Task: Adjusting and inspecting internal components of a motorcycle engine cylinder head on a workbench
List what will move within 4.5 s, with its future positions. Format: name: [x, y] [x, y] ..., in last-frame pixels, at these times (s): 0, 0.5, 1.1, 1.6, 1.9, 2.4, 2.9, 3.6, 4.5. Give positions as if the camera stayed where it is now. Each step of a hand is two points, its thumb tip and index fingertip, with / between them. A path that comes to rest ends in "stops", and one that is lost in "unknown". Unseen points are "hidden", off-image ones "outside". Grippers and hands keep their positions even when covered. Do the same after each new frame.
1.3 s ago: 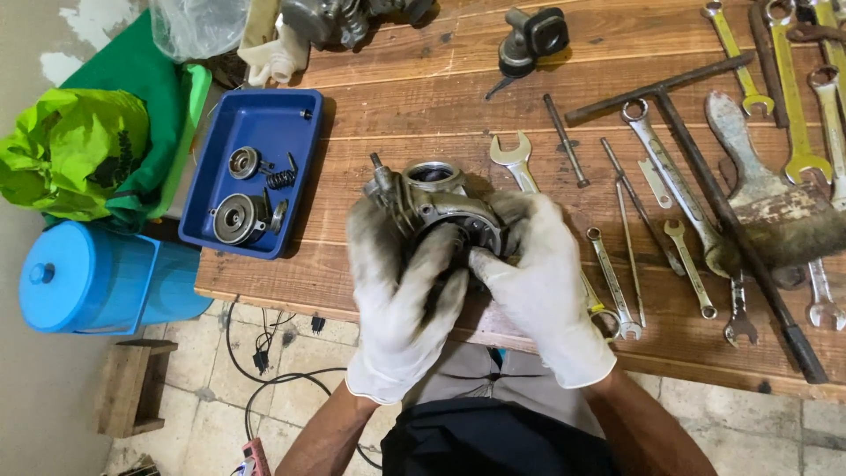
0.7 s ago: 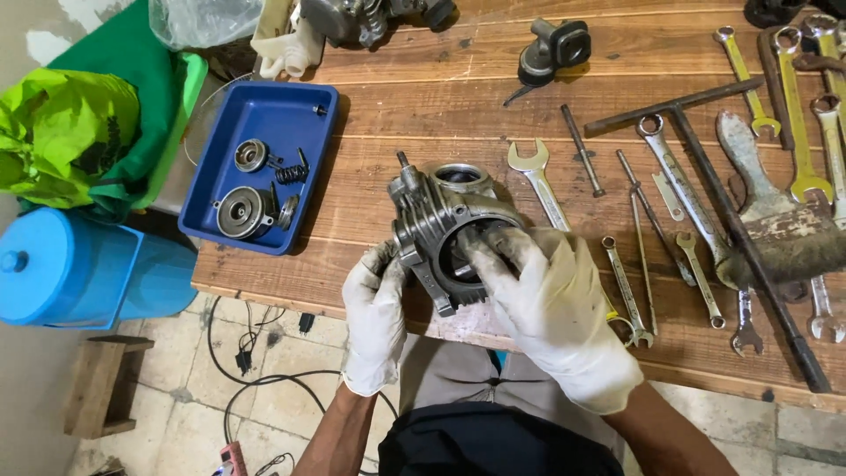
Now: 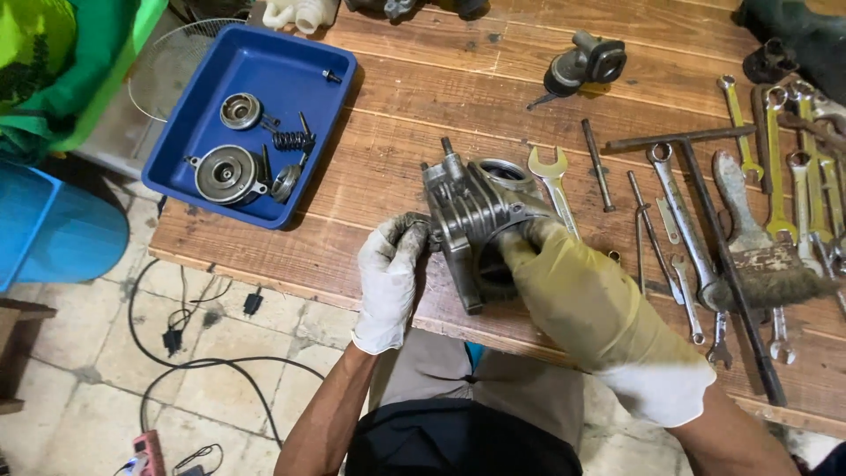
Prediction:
grey metal cylinder head: [481, 225] [486, 219] [483, 218] [485, 222] [487, 218] [489, 220] [487, 225] [491, 229] [524, 225]
left hand: [423, 224]/[428, 222] [420, 223]/[429, 222] [420, 226]/[428, 225] [473, 280]/[415, 205] [494, 265]/[442, 183] [494, 262]/[439, 194] [441, 250]/[443, 233] [443, 263]/[429, 233] [520, 247]/[482, 183]
right hand: [520, 261]/[529, 240] [512, 270]/[521, 245] [512, 270]/[516, 239] [501, 274]/[510, 237] [506, 279]/[511, 245] [508, 281]/[511, 240] [515, 270]/[516, 246] [514, 258]/[526, 235] [678, 295]/[697, 258]

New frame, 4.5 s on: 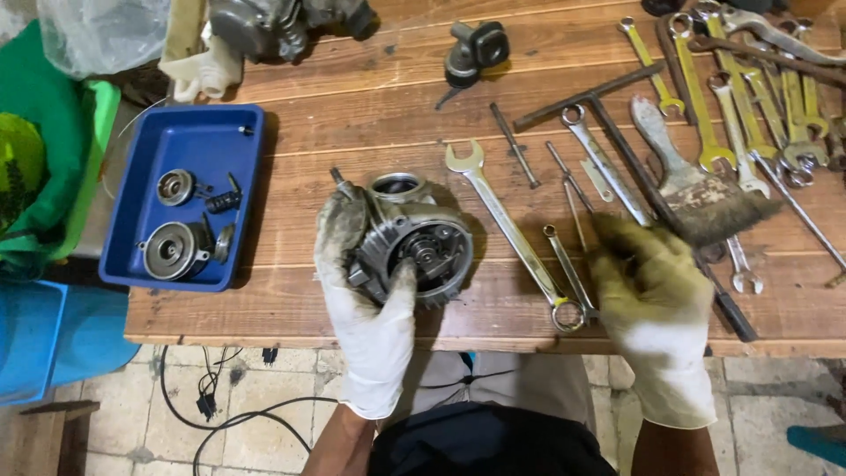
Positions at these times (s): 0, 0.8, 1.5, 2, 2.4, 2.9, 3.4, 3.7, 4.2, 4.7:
grey metal cylinder head: [403, 238] [410, 241] [406, 240] [408, 238] [415, 240] [414, 242] [414, 241] [414, 244] [403, 251] [389, 255]
dark T-handle socket wrench: [648, 192] [648, 192] [648, 192] [648, 192] [648, 192] [648, 192] [648, 192] [623, 187] [618, 196] [656, 185]
worn wide paintbrush: [693, 185] [693, 185] [693, 185] [693, 185] [675, 195] [667, 180] stops
left hand: [407, 260]/[348, 212] [409, 265]/[357, 203] [408, 265]/[355, 207] [409, 263]/[355, 204] [413, 267]/[356, 206] [413, 267]/[352, 207] [412, 272]/[351, 214] [412, 271]/[351, 212] [398, 266]/[346, 208] [405, 281]/[321, 250]
right hand: [603, 258]/[612, 216] [667, 276]/[671, 243] [558, 262]/[549, 231] [733, 266]/[780, 229] [714, 242]/[748, 190] [728, 254]/[758, 207] [720, 291]/[734, 261] [645, 291]/[655, 261] [641, 274]/[641, 264] [657, 342]/[642, 308]

